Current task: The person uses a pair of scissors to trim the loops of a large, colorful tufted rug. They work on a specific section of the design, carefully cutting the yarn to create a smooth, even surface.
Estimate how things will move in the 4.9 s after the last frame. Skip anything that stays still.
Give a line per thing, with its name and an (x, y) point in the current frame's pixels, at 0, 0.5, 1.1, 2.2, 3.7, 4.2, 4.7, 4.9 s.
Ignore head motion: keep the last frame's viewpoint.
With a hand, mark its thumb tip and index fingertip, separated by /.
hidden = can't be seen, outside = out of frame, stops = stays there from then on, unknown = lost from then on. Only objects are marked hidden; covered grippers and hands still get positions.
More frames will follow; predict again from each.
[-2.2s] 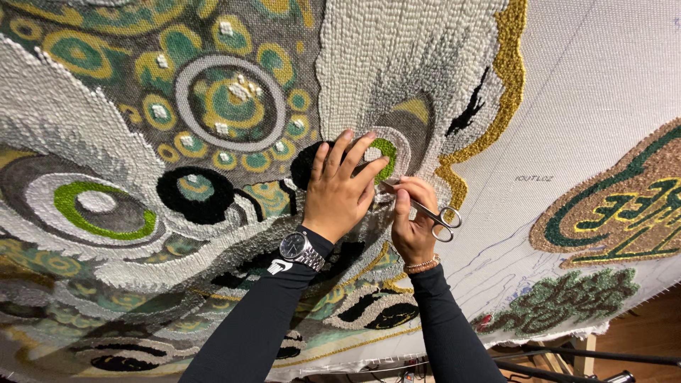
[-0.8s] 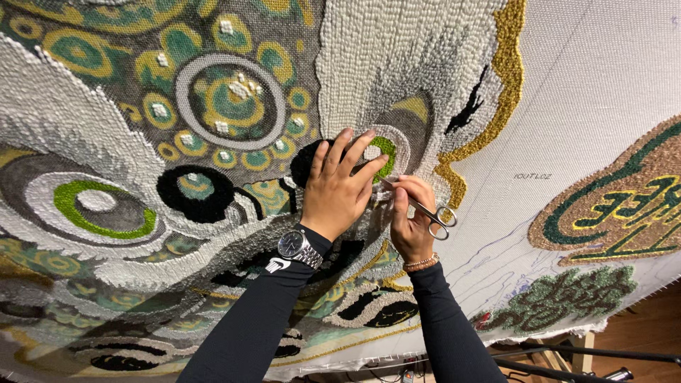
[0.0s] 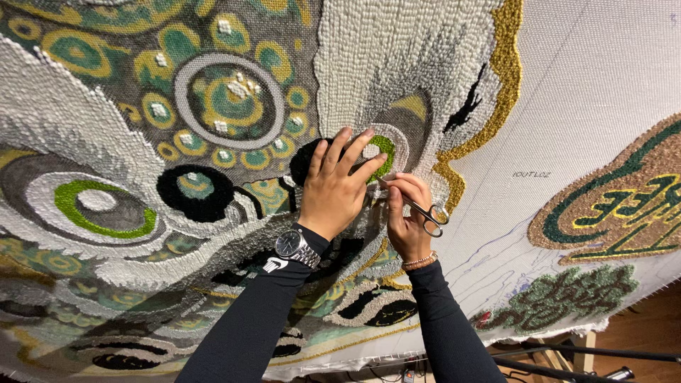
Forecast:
left hand: (364, 180)/(383, 157) (360, 176)/(384, 155) (355, 175)/(381, 156) (356, 174)/(382, 155) (358, 179)/(382, 155) (373, 184)/(381, 157) stops

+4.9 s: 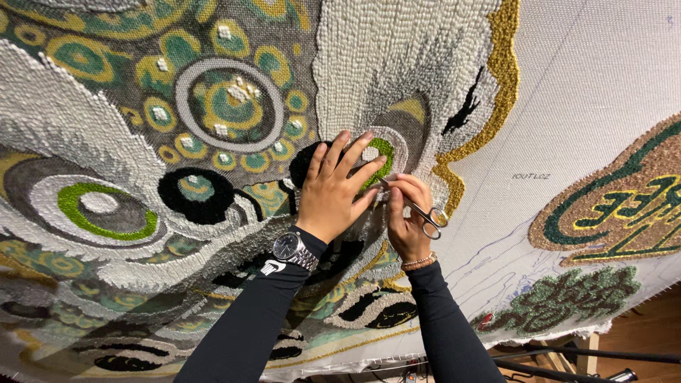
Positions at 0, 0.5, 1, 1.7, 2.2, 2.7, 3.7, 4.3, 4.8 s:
small silver scissors: (417, 210) (418, 212) (423, 212) (424, 205) (427, 197) (419, 214) (406, 200) stops
left hand: (376, 189)/(382, 159) (374, 189)/(381, 158) (375, 196)/(374, 154) (364, 219)/(362, 164) (346, 237)/(349, 199) (356, 232)/(351, 192) (362, 222)/(361, 185) stops
right hand: (394, 191)/(392, 186) (394, 193)/(391, 189) (399, 196)/(396, 191) (397, 201)/(399, 195) (408, 193)/(406, 189) (393, 206)/(392, 196) (378, 190)/(378, 184) stops

